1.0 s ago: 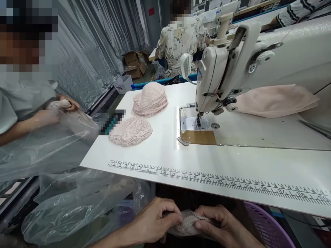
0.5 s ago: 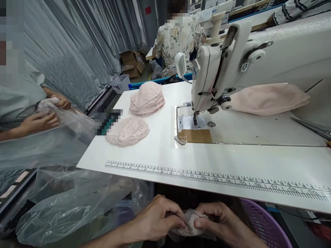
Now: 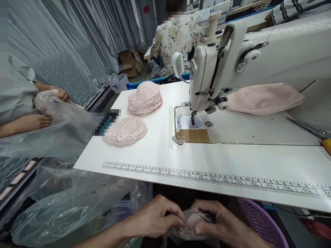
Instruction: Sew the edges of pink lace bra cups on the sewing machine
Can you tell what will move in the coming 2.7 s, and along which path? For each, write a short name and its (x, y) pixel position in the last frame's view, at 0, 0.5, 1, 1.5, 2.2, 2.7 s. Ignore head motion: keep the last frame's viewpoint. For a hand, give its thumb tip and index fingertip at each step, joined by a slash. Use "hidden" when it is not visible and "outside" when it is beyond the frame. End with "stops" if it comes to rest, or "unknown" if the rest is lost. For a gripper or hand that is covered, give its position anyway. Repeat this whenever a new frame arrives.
pink lace bra cup with sheer lining: (190, 225) (187, 223) (191, 228) (190, 227) (197, 230) (201, 230)
left hand: (191, 219)/(199, 227) (186, 215)/(193, 222) (200, 232)/(196, 229) (181, 218)/(197, 226) (181, 218)/(192, 227) (200, 232)/(203, 233)
right hand: (202, 224)/(212, 225) (207, 222)/(210, 225) (204, 223)/(214, 231) (204, 219)/(219, 225) (216, 217)/(231, 227) (216, 217)/(233, 226)

